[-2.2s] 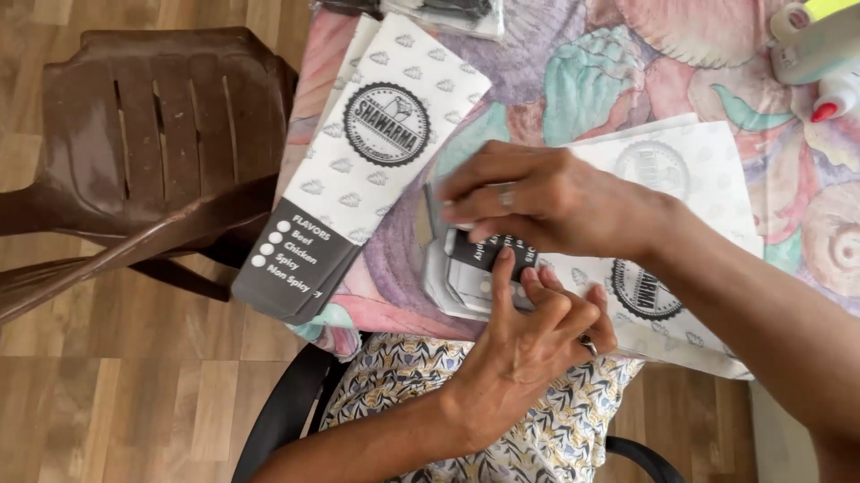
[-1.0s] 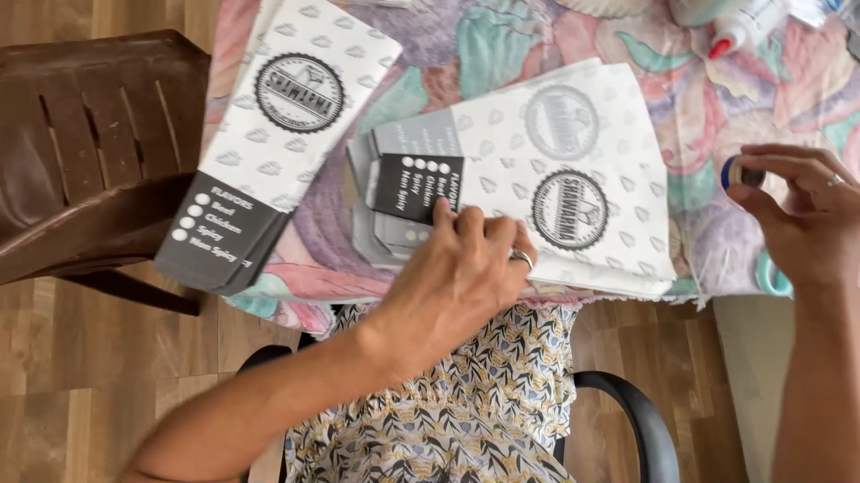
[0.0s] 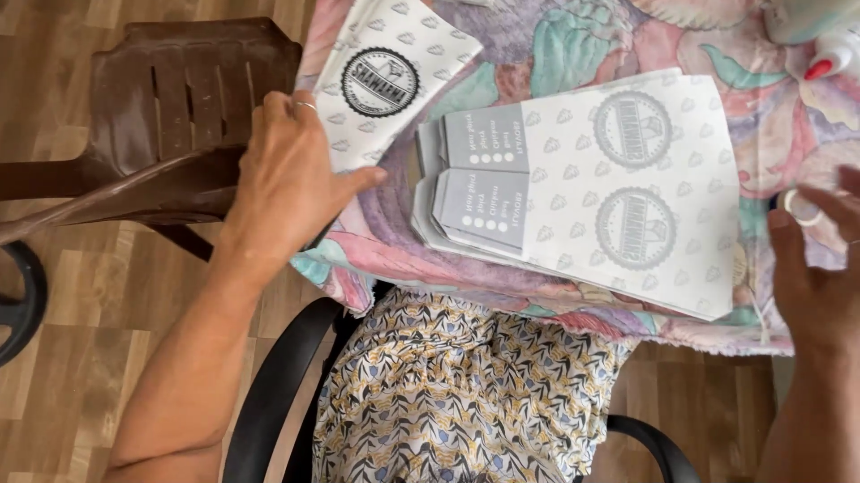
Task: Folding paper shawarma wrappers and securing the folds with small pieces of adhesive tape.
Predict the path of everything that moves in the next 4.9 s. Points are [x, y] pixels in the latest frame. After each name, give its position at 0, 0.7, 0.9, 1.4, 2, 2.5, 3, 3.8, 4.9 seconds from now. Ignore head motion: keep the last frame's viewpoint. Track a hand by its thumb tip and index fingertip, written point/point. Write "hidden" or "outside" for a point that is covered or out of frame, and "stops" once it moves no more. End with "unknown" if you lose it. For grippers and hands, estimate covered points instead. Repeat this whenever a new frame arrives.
printed paper shawarma wrapper: [594, 185] [594, 185] [594, 185] [592, 177] [595, 179] [595, 180] [597, 181] [594, 166] [594, 149]
left hand: [385, 177]/[301, 97] [379, 178]/[316, 112] [390, 183]/[318, 112] [511, 259]/[516, 237] [516, 259]/[524, 242] [526, 261]/[523, 243] [518, 249]/[514, 244] [475, 224]/[458, 225] [484, 216]/[459, 214]
right hand: [782, 211]/[803, 192] [601, 285]/[607, 267] [606, 280]/[610, 269] [603, 277]/[603, 264] [606, 277]/[607, 265] [607, 277]/[609, 267] [577, 260]/[586, 256] [544, 244]/[540, 246] [544, 238]/[556, 242]

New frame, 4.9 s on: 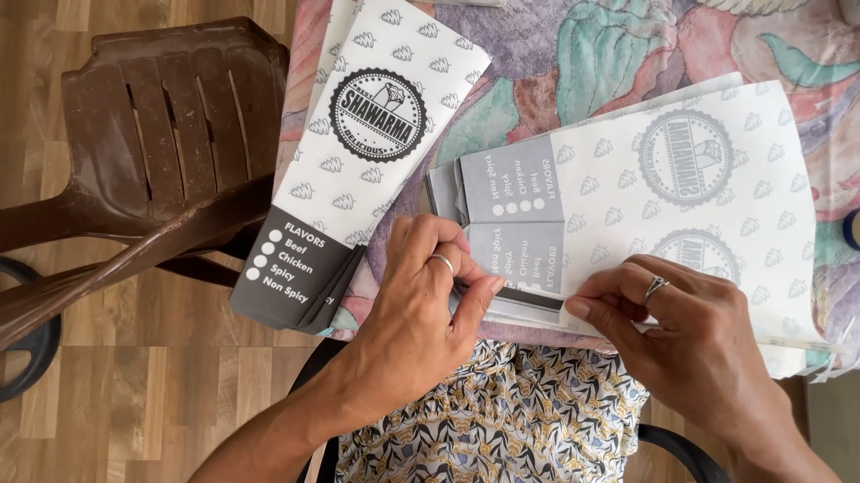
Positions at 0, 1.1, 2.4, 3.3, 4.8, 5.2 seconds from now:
printed paper shawarma wrapper: [638, 217] [647, 223] [663, 227] [651, 220] [647, 208] [647, 209]
small round blue and white tape roll: [852, 231] [852, 231] [852, 231] [852, 231] [802, 338] [826, 333]
left hand: [500, 279]/[471, 282] [514, 329]/[581, 316] [538, 325]/[680, 329] [532, 319]/[686, 327] [542, 318]/[689, 305] [543, 321]/[689, 307]
right hand: [573, 303]/[586, 306] [654, 325]/[659, 321] [697, 331]/[731, 330] [787, 346]/[803, 332] [777, 376]/[801, 345] [798, 351]/[828, 338]

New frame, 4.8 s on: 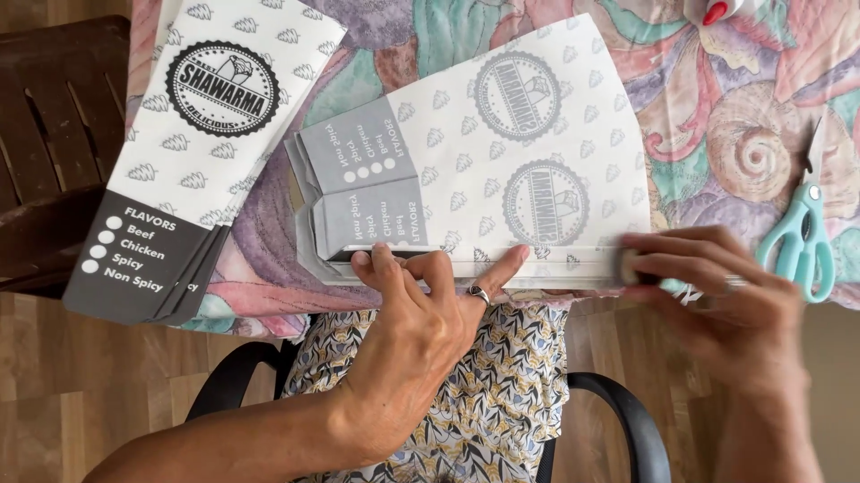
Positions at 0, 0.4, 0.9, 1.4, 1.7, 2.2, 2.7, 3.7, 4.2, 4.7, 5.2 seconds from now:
printed paper shawarma wrapper: [490, 161] [493, 162] [479, 158] [473, 176] [472, 175] [470, 174] [476, 186] [483, 183] [477, 182] [476, 180] [677, 78]
small round blue and white tape roll: [634, 264] [651, 256] [530, 267] [434, 277] [405, 267] hidden hidden [273, 243] stops
left hand: [398, 276]/[532, 246] [400, 280]/[532, 248] [449, 289]/[521, 241] [407, 273]/[406, 256] [434, 275]/[425, 261] [473, 286]/[458, 265] [485, 304]/[460, 264] [373, 274]/[357, 291] [414, 281]/[410, 275] [447, 317]/[413, 267] [456, 318]/[429, 266]
right hand: [618, 302]/[632, 270] [634, 278]/[653, 261] [529, 300]/[527, 270] [438, 320]/[431, 268] [420, 282]/[428, 209] [485, 283]/[480, 277] [487, 284]/[485, 286] [489, 279]/[475, 278] [472, 282]/[469, 272] [480, 270]/[484, 269] [715, 167]/[689, 151]

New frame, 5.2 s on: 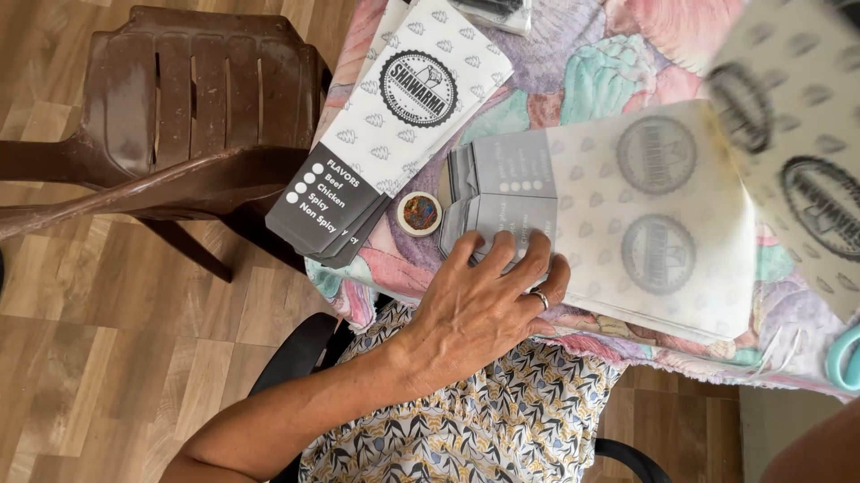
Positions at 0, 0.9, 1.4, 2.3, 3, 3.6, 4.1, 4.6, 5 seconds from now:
printed paper shawarma wrapper: [795, 154] [643, 197] [613, 205] [635, 210] [645, 221] [641, 222] [637, 216] [633, 215] [623, 210]
left hand: [554, 314]/[553, 258] [597, 308]/[563, 214] [590, 303]/[554, 212] [521, 205]/[502, 223] [531, 192]/[527, 207] [539, 195]/[546, 211] [547, 204]/[533, 226] [559, 209]/[561, 221] [552, 238]/[560, 231]
right hand: [816, 235]/[796, 216] [639, 101]/[631, 97] [656, 162]/[659, 158] [596, 244]/[594, 237] [698, 318]/[699, 296] [692, 306]/[699, 292] [715, 318]/[709, 307] [698, 316]/[704, 300] [708, 315]/[683, 292]

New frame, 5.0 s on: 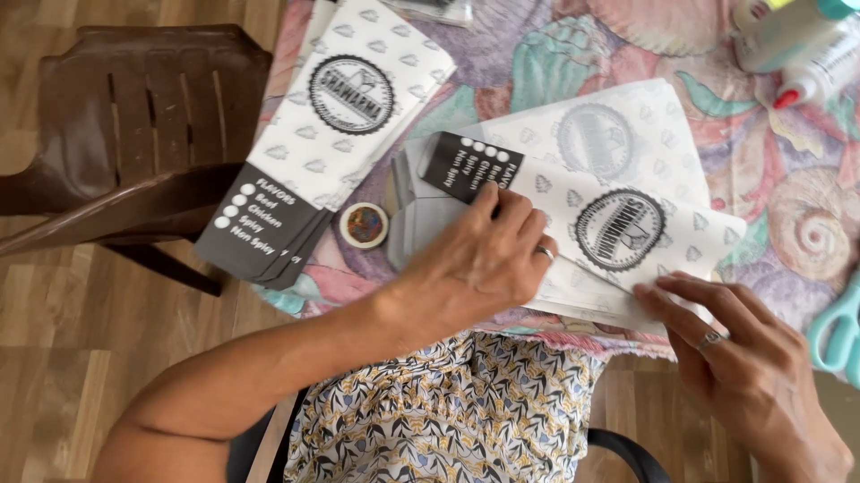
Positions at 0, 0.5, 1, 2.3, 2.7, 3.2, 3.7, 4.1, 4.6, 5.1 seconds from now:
printed paper shawarma wrapper: [578, 212] [561, 209] [522, 203] [550, 209] [559, 205] [561, 210] [563, 205] [578, 203] [572, 220] [322, 102]
small round blue and white tape roll: [363, 225] [363, 225] [487, 163] hidden hidden [693, 216] [567, 152] [668, 264] [782, 288] [765, 270]
left hand: [510, 245]/[516, 238] [545, 367]/[565, 250] [495, 278]/[555, 253] [492, 281]/[559, 254] [489, 282]/[560, 245] [476, 271]/[557, 250] [499, 330]/[562, 238] [518, 256]/[566, 240] [527, 245]/[517, 279] [232, 84]/[248, 59]
right hand: [671, 316]/[643, 295] [629, 236]/[598, 221] [475, 198]/[463, 145] [511, 189]/[487, 162] [522, 178]/[497, 155] [698, 241]/[688, 209] [581, 191]/[560, 161] [663, 291]/[668, 260] [771, 293]/[785, 268] [740, 279]/[758, 258]

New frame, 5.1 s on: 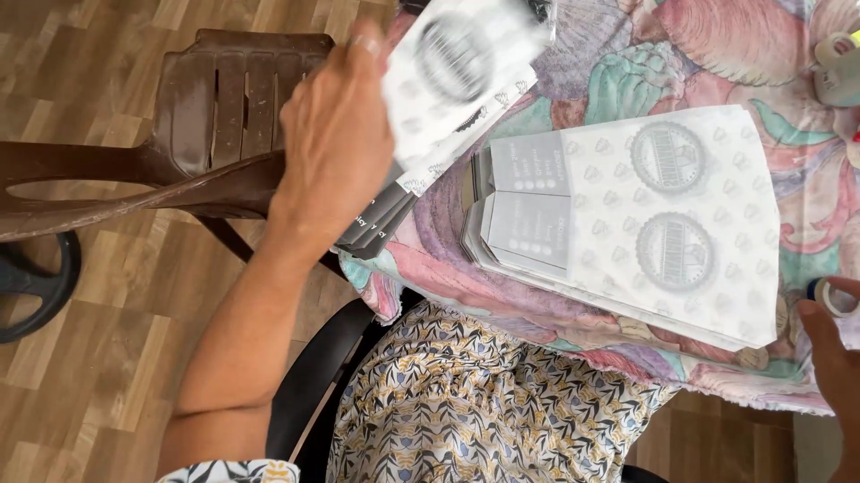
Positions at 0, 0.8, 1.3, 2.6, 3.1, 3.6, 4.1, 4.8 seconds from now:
printed paper shawarma wrapper: [430, 94] [421, 131] stops
left hand: [359, 74]/[375, 54] [443, 194]/[392, 123] [530, 269]/[520, 249] [540, 260]/[523, 254] [543, 251]/[517, 254] [540, 262]/[524, 248] [546, 244]/[524, 247] [548, 241]/[527, 246]
right hand: [804, 303]/[825, 284] [639, 302]/[639, 276] [641, 301]/[639, 284] [652, 298]/[642, 284] [657, 292]/[649, 285] [673, 270]/[668, 281] [643, 286]/[648, 281] [619, 276]/[632, 278]

